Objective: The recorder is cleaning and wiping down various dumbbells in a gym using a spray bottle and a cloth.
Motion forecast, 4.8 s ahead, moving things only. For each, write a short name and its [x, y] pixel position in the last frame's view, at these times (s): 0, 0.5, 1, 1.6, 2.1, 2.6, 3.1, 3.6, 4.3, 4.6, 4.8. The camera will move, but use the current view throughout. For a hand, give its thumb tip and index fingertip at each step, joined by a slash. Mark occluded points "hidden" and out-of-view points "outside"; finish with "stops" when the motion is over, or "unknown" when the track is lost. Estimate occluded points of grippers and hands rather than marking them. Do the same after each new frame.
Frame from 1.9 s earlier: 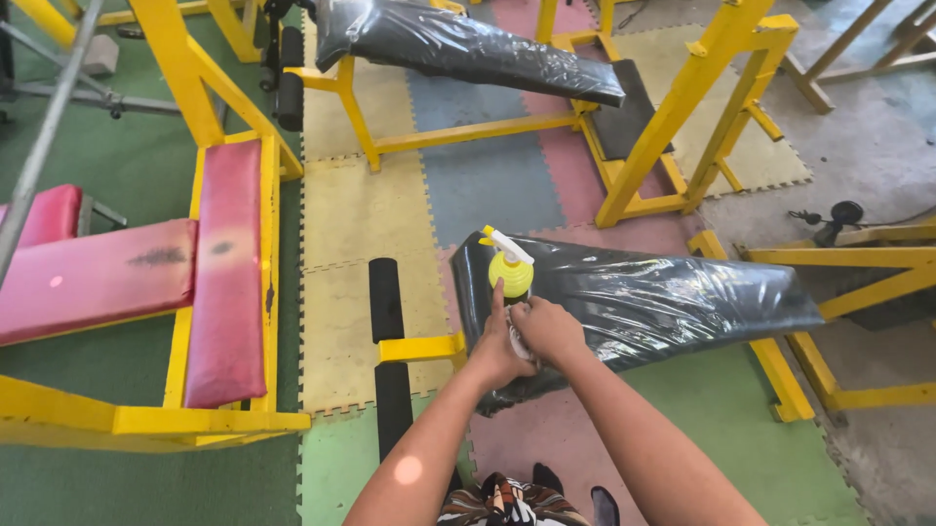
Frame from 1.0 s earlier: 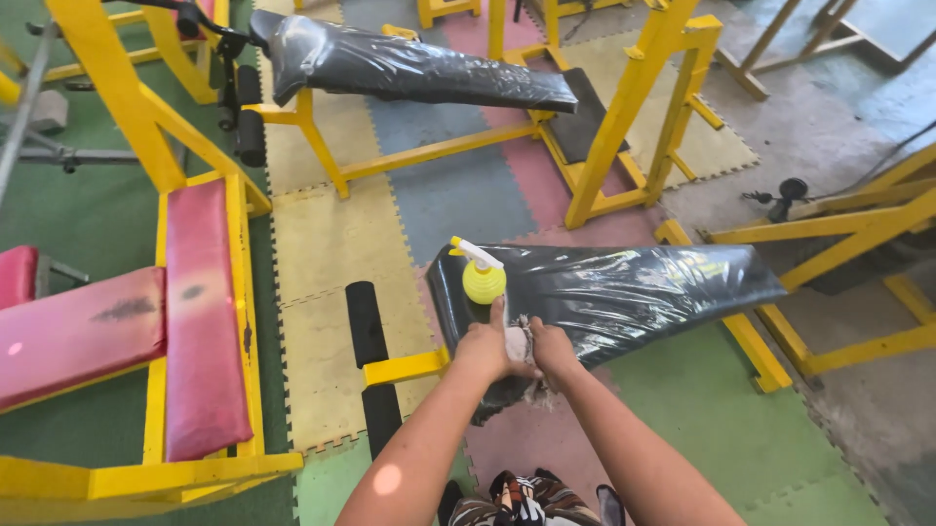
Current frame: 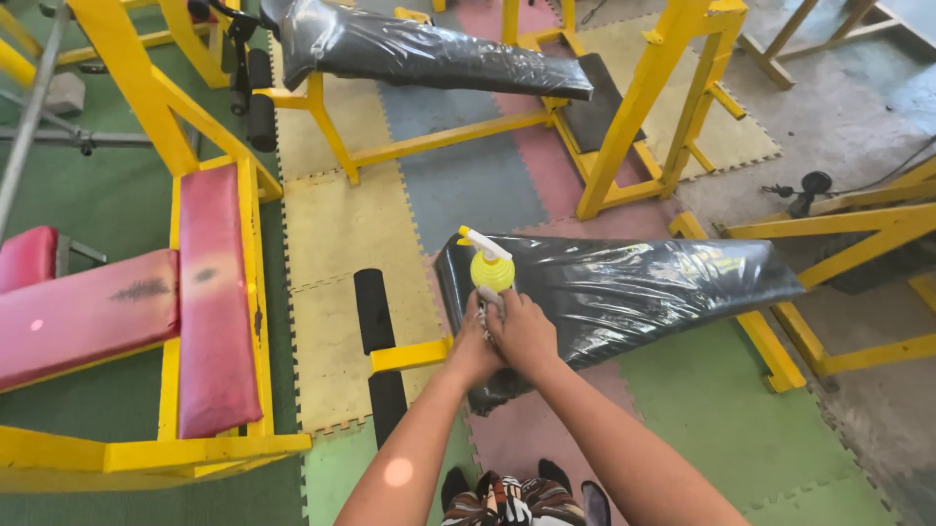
pale pink dumbbell: [487, 316] [494, 327] [516, 309] [530, 314] [518, 317] [508, 326] [514, 339] [530, 330] [529, 328] [530, 318] [519, 322]
grey-brown cloth: [491, 302] [528, 348] [567, 330] [557, 368] [608, 344] [548, 365] [555, 323] [565, 317] [551, 312] [576, 300] [566, 310]
left hand: [521, 352]/[505, 295] [509, 355]/[476, 282] [528, 311]/[487, 281] [544, 317]/[521, 291] [535, 310]/[519, 320] [519, 342]/[518, 311] [522, 355]/[508, 316] [535, 347]/[518, 311] [539, 345]/[518, 308] [527, 347]/[513, 303] [521, 346]/[508, 302]
right hand: [489, 307]/[500, 297] [512, 305]/[519, 311] [583, 296]/[565, 307] [531, 356]/[534, 338] [550, 341]/[553, 326] [526, 370]/[532, 341] [535, 331]/[535, 325] [571, 332]/[550, 298] [560, 328]/[549, 296] [560, 323]/[559, 288] [546, 327]/[549, 295]

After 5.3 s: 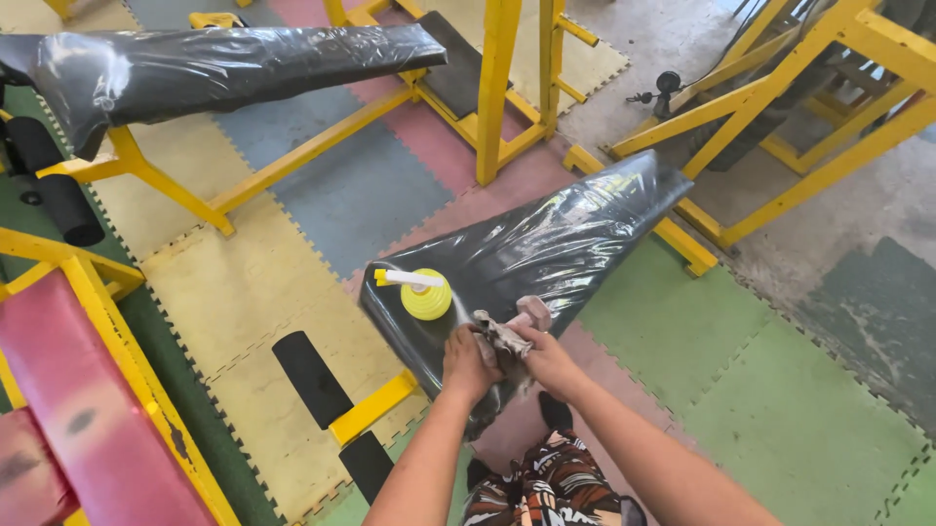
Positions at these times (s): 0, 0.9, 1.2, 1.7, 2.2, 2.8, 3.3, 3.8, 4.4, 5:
pale pink dumbbell: [515, 326] [500, 329] [501, 325] [499, 319] [495, 326] [483, 345] [489, 318] [490, 355] [494, 347] [498, 317]
grey-brown cloth: [502, 340] [514, 326] [518, 286] [497, 336] [506, 281] [505, 322] [527, 329] [509, 321] [507, 318] [521, 260]
left hand: [504, 367]/[476, 328] [508, 369]/[465, 344] [497, 342]/[466, 348] [505, 362]/[469, 335] [502, 370]/[472, 340] [498, 366]/[466, 329] [492, 360]/[469, 332] [499, 373]/[478, 349] [507, 356]/[484, 344] [500, 341]/[473, 339]
right hand: [519, 352]/[499, 329] [530, 348]/[510, 332] [546, 315]/[531, 276] [518, 359]/[504, 335] [525, 311]/[514, 277] [527, 356]/[511, 316] [536, 340]/[526, 323] [502, 347]/[506, 324] [509, 315]/[512, 298] [531, 242]/[524, 256]

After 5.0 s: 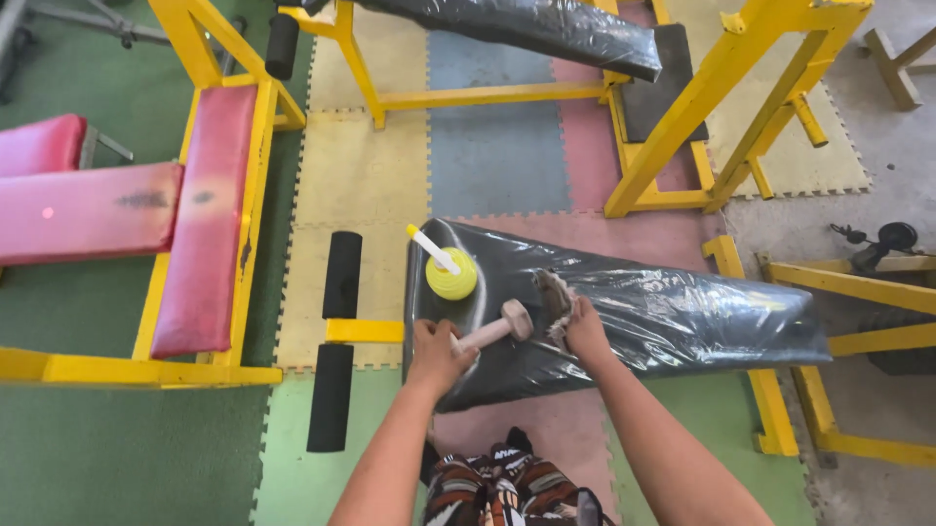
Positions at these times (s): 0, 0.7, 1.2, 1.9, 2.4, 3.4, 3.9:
pale pink dumbbell: [487, 333] [484, 330] [485, 323] [481, 311] [484, 315] [462, 340] [459, 325]
grey-brown cloth: [554, 304] [505, 316] [506, 314] [501, 273] [509, 298] [485, 321] [480, 295]
left hand: [473, 352]/[454, 334] [467, 365]/[466, 322] [472, 346]/[466, 317] [465, 332]/[464, 304] [471, 336]/[467, 306] [457, 354]/[458, 329] [456, 337]/[453, 318]
right hand: [573, 295]/[561, 303] [510, 333]/[509, 292] [506, 306]/[515, 292] [506, 280]/[514, 277] [509, 311]/[517, 282] [481, 349]/[493, 313] [488, 303]/[503, 291]

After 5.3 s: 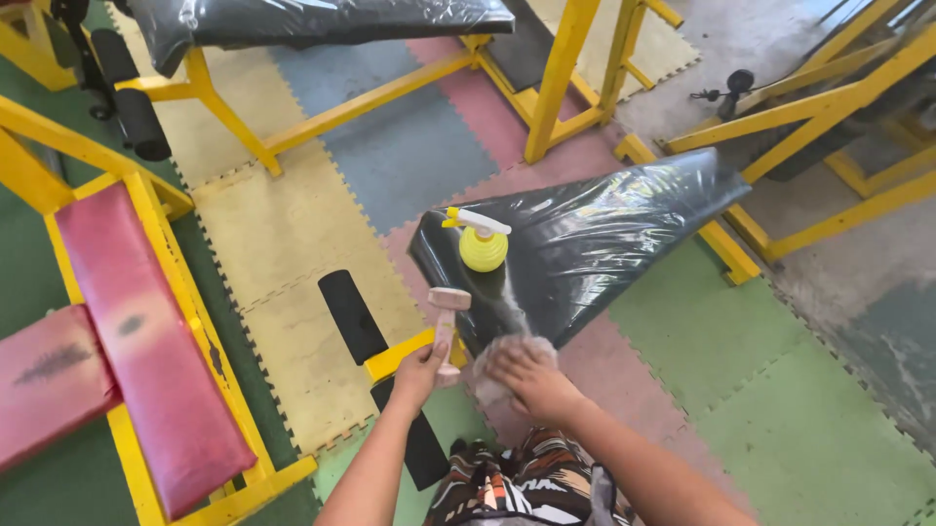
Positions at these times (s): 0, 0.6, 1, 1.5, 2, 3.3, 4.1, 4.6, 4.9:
pale pink dumbbell: [445, 333] [429, 344] [438, 351] [537, 344] [692, 395] outside outside outside outside
grey-brown cloth: [512, 365] [464, 400] [509, 303] [523, 336] [523, 336] hidden hidden hidden hidden
left hand: [444, 345]/[446, 348] [427, 361]/[425, 358] [436, 366]/[432, 361] [535, 355]/[534, 369] [681, 409]/[660, 396] outside outside outside outside
right hand: [517, 399]/[489, 364] [466, 410]/[446, 396] [511, 343]/[497, 305] [539, 368]/[534, 350] [693, 420]/[678, 405] outside outside outside outside

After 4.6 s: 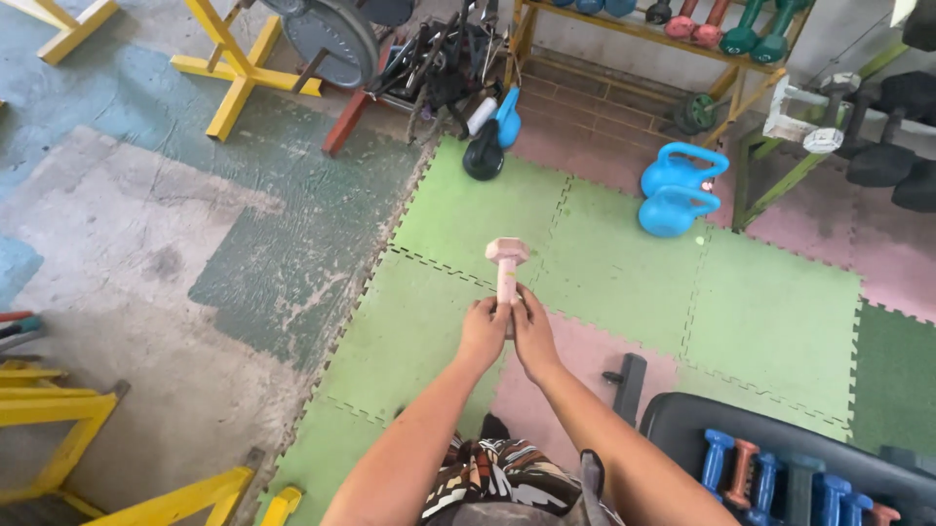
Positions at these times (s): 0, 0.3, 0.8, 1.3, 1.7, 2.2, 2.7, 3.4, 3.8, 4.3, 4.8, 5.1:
pale pink dumbbell: [506, 282] [489, 221] [484, 122] [500, 47] [506, 0] outside outside outside outside outside stops
left hand: [504, 304]/[499, 302] [492, 253]/[494, 255] [480, 164]/[487, 168] [482, 129]/[496, 101] [496, 86]/[501, 65] [492, 44]/[496, 25] [510, 33]/[513, 17] [524, 25]/[529, 19] [530, 17]/[532, 16] [532, 39]/[535, 22] [541, 36]/[549, 13] [536, 70]/[550, 46]
right hand: [518, 302]/[517, 287] [500, 262]/[499, 245] [480, 187]/[486, 154] [502, 129]/[503, 99] [509, 76]/[507, 46] [503, 37]/[502, 11] [519, 25]/[520, 5] [539, 24]/[538, 4] [544, 23]/[541, 5] [540, 33]/[541, 8] [548, 40]/[554, 13] [545, 76]/[556, 47]

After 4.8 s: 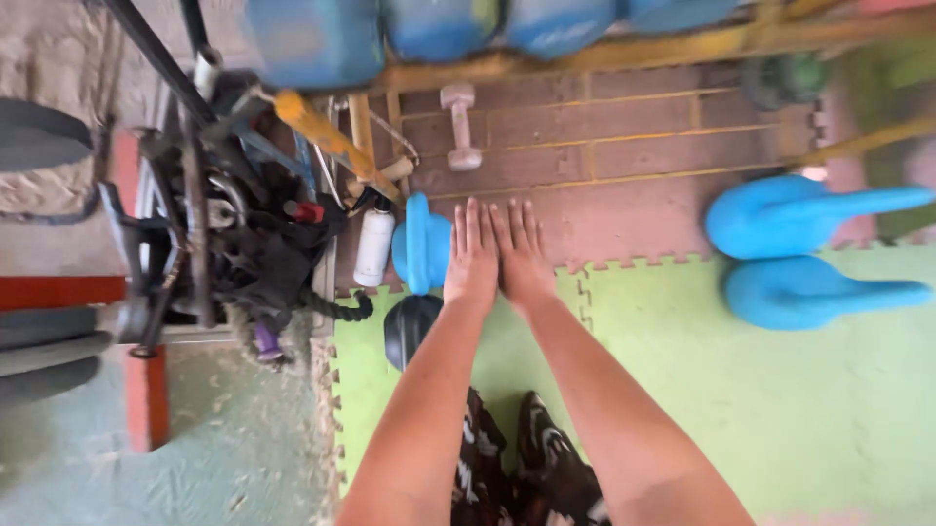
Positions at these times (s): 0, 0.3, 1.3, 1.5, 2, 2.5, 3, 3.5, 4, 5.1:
left hand: [486, 249]/[483, 206] [520, 357]/[528, 310] outside outside outside outside outside outside outside outside
right hand: [501, 253]/[495, 207] [544, 372]/[546, 318] outside outside outside outside outside outside outside outside

